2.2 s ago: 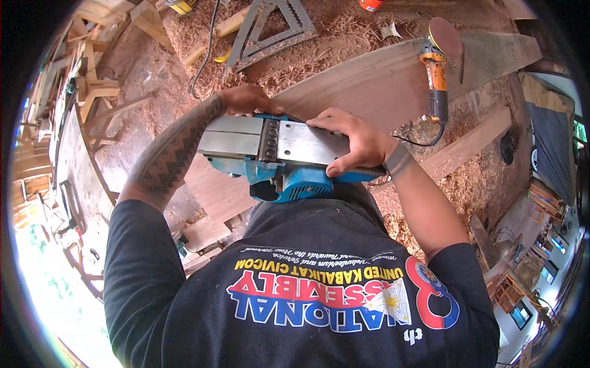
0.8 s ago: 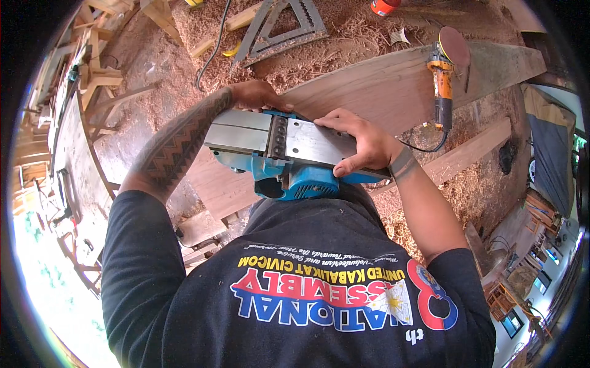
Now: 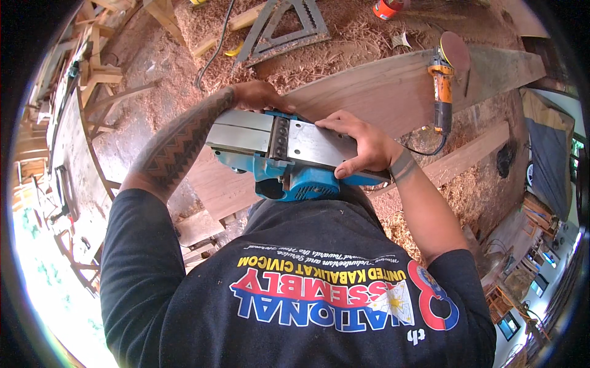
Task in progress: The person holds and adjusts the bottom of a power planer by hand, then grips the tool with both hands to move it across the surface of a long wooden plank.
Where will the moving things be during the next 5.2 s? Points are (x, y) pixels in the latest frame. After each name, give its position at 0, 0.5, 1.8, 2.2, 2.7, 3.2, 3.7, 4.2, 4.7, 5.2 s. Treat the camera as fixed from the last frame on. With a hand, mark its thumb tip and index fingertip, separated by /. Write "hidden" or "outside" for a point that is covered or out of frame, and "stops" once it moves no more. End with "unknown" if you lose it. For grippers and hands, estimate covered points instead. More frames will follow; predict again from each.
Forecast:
right hand: (339, 180)/(320, 126) (341, 182)/(322, 127) (301, 180)/(280, 125) (300, 179)/(280, 125) (307, 191)/(278, 136) (304, 197)/(277, 144) (312, 200)/(283, 156) (308, 211)/(276, 155) (312, 208)/(281, 155) (311, 201)/(290, 145)

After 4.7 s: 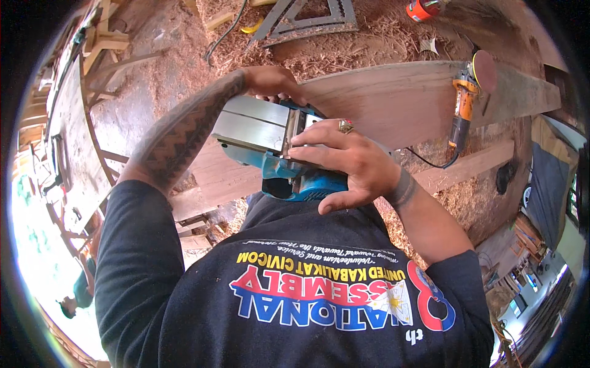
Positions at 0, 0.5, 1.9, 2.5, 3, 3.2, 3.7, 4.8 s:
right hand: (321, 214)/(295, 153) (321, 207)/(305, 143) (315, 203)/(304, 143) (316, 203)/(296, 145) (319, 208)/(299, 148) (316, 204)/(296, 143) (313, 196)/(300, 135) (316, 174)/(301, 121)

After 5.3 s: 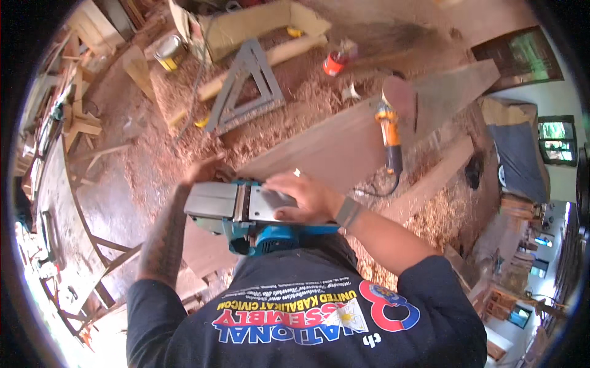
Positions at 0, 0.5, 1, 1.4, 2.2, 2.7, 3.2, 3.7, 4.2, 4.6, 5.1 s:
blue electric power planer: (258, 213) (267, 193) (257, 189) (254, 190) (254, 209) (251, 204) (258, 191) (270, 171) (265, 215) stops
left hand: (221, 155)/(232, 171) (213, 207)/(218, 194) (262, 222)/(235, 222) (265, 220)/(253, 209) (211, 186)/(173, 174) (233, 219)/(208, 217) (287, 300)/(288, 304) (259, 299)/(260, 297) (246, 315)/(249, 315) (256, 315)/(256, 312) (213, 298)/(212, 296)
right hand: (276, 221)/(267, 187) (304, 189)/(295, 176) (312, 179)/(307, 187) (313, 191)/(313, 199) (319, 211)/(318, 200) (289, 184)/(280, 173) (261, 196)/(243, 162) (273, 176)/(247, 136) (270, 286)/(268, 274) (237, 282)/(234, 274) (202, 272)/(199, 263)

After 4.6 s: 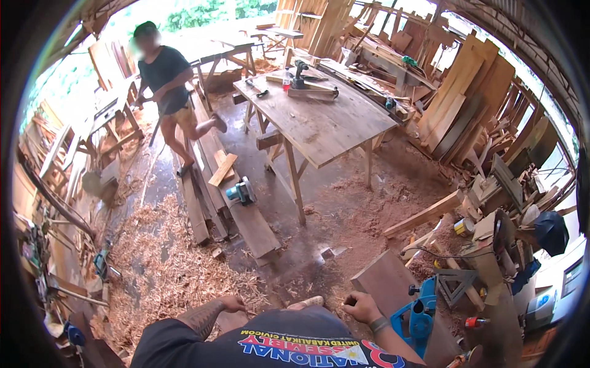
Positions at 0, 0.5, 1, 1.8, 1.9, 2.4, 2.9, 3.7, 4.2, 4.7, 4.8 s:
left hand: (247, 311)/(244, 309) (269, 269)/(264, 267) (329, 198)/(326, 200) (342, 321)/(345, 317) (327, 329)/(334, 326) (309, 336)/(313, 336) (316, 360)/(319, 356) outside/(329, 367) outside (253, 342)/(257, 331) (247, 341)/(250, 329)
right hand: (343, 308)/(346, 304) (359, 280)/(362, 277) (360, 288)/(359, 298) (240, 323)/(232, 327) (239, 322)/(231, 325) (236, 337)/(228, 335) (221, 338)/(214, 333) outside outside outside outside

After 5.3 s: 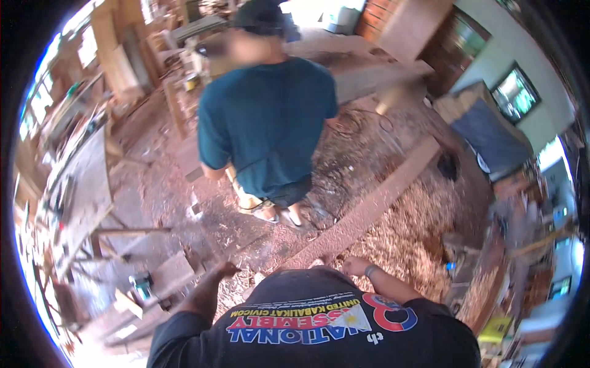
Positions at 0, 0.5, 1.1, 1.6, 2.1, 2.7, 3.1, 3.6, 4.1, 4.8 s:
left hand: (238, 273)/(245, 270) (262, 272)/(260, 271) (363, 211)/(361, 213) (343, 188)/(334, 186) (330, 100)/(318, 94) (323, 100)/(308, 100) (325, 99)/(310, 100) unknown
right hand: (339, 272)/(344, 271) (355, 260)/(358, 263) (406, 250)/(404, 253) (415, 206)/(411, 205) (398, 129)/(396, 131) (373, 80)/(373, 75) stops

